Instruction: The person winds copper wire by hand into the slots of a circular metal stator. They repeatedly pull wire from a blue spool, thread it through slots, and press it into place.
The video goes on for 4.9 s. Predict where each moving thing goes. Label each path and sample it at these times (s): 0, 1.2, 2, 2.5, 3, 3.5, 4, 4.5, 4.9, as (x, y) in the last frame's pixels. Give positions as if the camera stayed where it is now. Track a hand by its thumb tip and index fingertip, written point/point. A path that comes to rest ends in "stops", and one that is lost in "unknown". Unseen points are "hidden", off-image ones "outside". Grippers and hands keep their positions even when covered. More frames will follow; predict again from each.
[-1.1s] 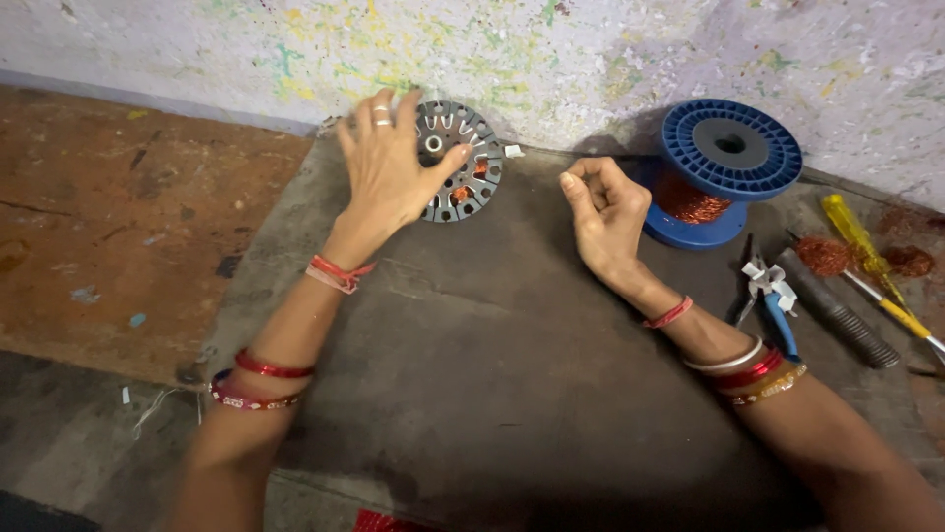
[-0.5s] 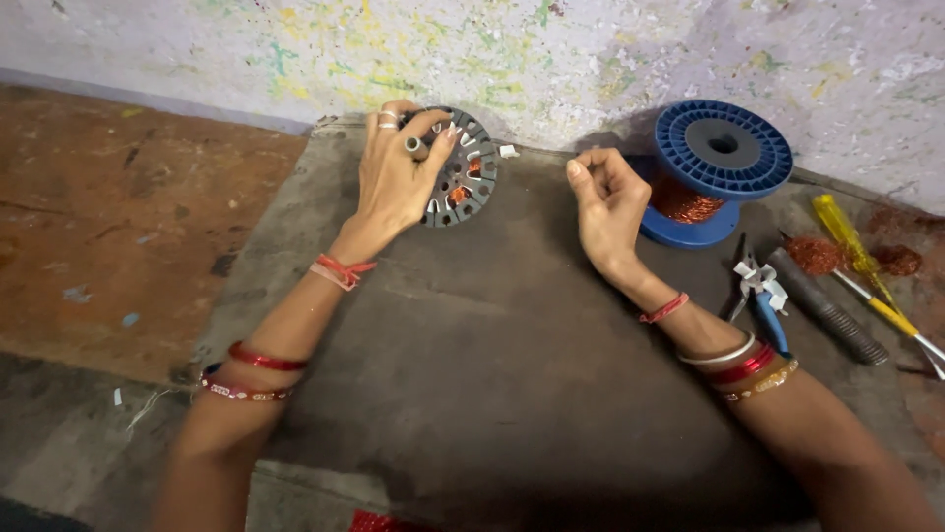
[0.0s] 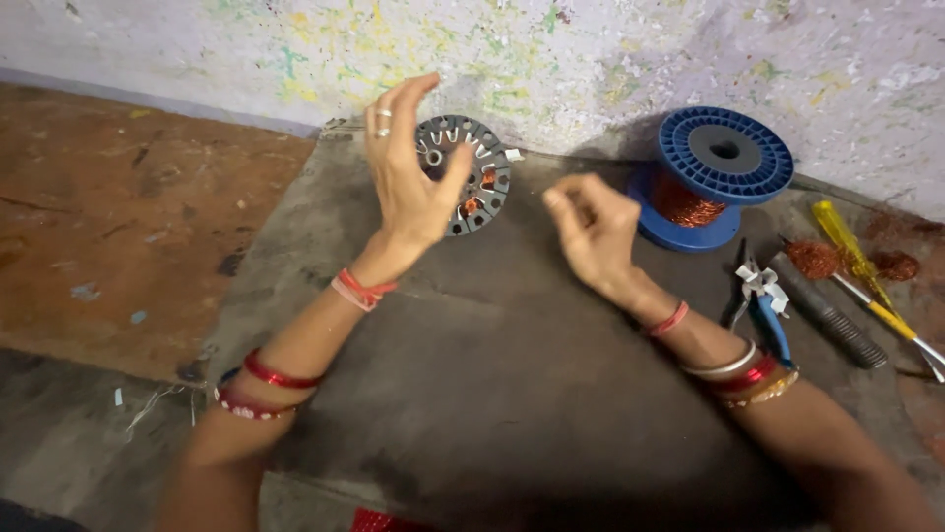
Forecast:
round slotted metal stator: (450, 174) (450, 174) (450, 174) (450, 174) (450, 174) (450, 174) (450, 174) (450, 174) (470, 175)
thin copper wire strand: (549, 195) (587, 306) (588, 286) (585, 267) (590, 238) (601, 221) hidden hidden hidden
left hand: (464, 147)/(436, 85) (536, 343)/(540, 358) (563, 296)/(568, 295) (562, 276)/(566, 272) (551, 255)/(565, 239) (526, 250)/(577, 223) (540, 263)/(574, 222) (514, 194)/(531, 140) (492, 179)/(464, 106)
right hand: (550, 192)/(557, 192) (634, 152)/(694, 113) (732, 229)/(734, 138) (725, 217)/(715, 115) (681, 207)/(700, 109) (684, 203)/(702, 115) (693, 210)/(695, 115) (677, 208)/(692, 114) (601, 197)/(583, 152)

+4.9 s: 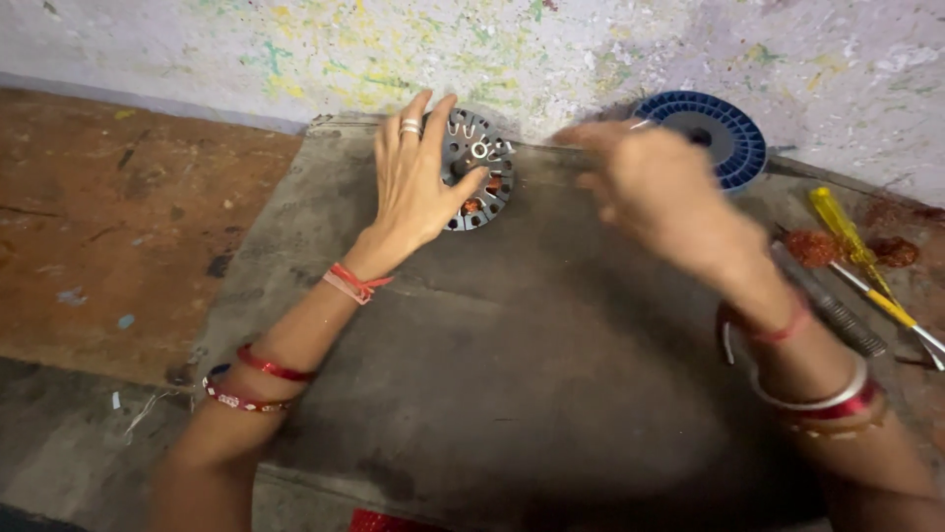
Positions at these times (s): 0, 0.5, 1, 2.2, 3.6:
thin copper wire strand: hidden (525, 172) (525, 177) (522, 145) (524, 165)
left hand: (480, 172)/(449, 97) (470, 162)/(445, 108) (474, 168)/(450, 108) (450, 145)/(435, 112) (467, 160)/(441, 113)
right hand: (589, 188)/(570, 142) (532, 179)/(530, 166) (529, 179)/(533, 173) (530, 196)/(532, 155) (528, 172)/(530, 171)

